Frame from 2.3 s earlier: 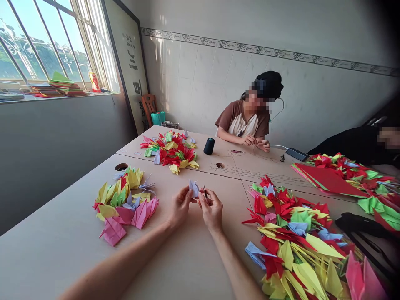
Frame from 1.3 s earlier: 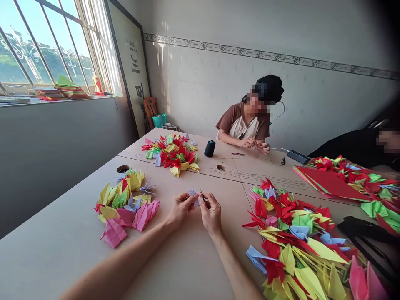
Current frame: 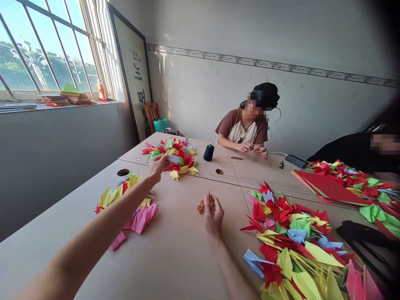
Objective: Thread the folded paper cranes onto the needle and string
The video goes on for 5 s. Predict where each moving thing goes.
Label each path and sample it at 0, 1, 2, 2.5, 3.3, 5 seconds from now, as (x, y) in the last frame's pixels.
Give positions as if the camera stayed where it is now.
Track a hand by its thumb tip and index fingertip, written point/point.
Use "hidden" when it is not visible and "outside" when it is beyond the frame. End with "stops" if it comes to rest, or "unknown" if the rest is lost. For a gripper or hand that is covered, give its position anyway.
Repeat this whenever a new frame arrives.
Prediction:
light blue paper crane: (148, 191) (148, 191) (178, 189) (195, 187) (208, 194) (197, 195)
left hand: (168, 156)/(170, 158) (168, 158)/(166, 157) (152, 198)/(154, 192) (197, 185)/(197, 186) (186, 205)/(193, 186) (194, 197)/(193, 187)

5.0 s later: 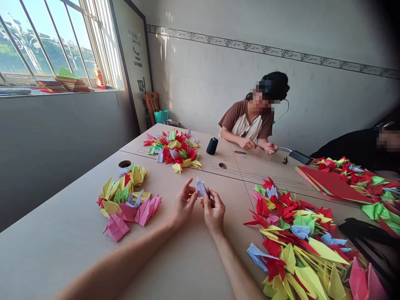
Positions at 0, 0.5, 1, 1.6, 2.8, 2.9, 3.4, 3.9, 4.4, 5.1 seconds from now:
left hand: (198, 191)/(197, 181) (206, 193)/(207, 195) (204, 191)/(204, 194) (204, 193)/(204, 197) (201, 189)/(204, 189) (201, 189)/(204, 188) (201, 189)/(204, 188) (202, 189)/(204, 190) stops

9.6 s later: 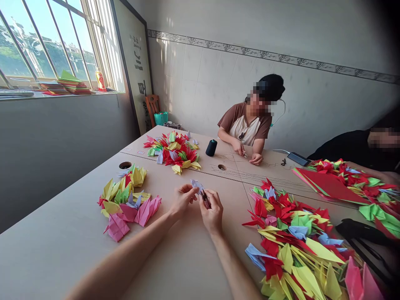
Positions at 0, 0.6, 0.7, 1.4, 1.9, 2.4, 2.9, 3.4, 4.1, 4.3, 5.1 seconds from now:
light blue paper crane: (198, 187) (199, 186) (199, 186) (201, 186) (201, 187) (201, 189) (198, 184) (200, 186) (201, 188) (200, 187) (206, 192)
small dark thread snips: (205, 198) (202, 195) (201, 196) (213, 198) (213, 197) (212, 197) (204, 197) (207, 200) (207, 199) (207, 199) (218, 196)
left hand: (199, 188)/(198, 193) (200, 187)/(198, 193) (199, 186)/(198, 193) (197, 187)/(202, 189) (199, 188)/(196, 189) (201, 189)/(202, 186) (200, 190)/(199, 184) (201, 192)/(202, 187) (200, 193)/(204, 189) (198, 192)/(202, 187) (200, 192)/(197, 188)
right hand: (203, 196)/(203, 191) (202, 198)/(200, 190) (202, 199)/(200, 191) (209, 194)/(208, 192) (207, 194)/(205, 192) (208, 193)/(206, 191) (202, 197)/(202, 195) (203, 196)/(202, 196) (202, 195)/(202, 199) (202, 196)/(202, 197) (213, 191)/(212, 196)

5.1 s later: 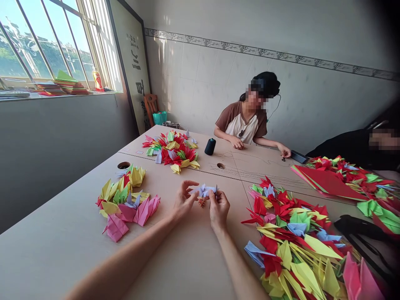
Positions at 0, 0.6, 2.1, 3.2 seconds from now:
light blue paper crane: (205, 191) (204, 187) (198, 187) (194, 185)
small dark thread snips: (217, 195) (216, 195) (204, 198) (213, 194)
left hand: (198, 191)/(196, 187) (204, 195)/(203, 182) (197, 193)/(200, 183) (195, 187)/(193, 178)
right hand: (212, 189)/(210, 195) (210, 190)/(209, 194) (201, 195)/(199, 195) (210, 192)/(211, 190)

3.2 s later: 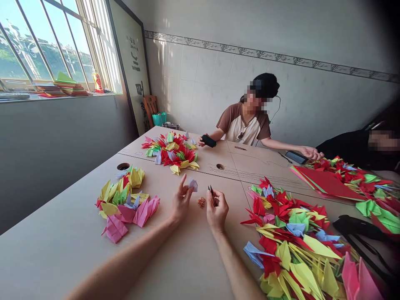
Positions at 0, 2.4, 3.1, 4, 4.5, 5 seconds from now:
pink paper crane: (143, 212) (143, 212) (143, 212) (180, 190) (204, 188) (199, 186)

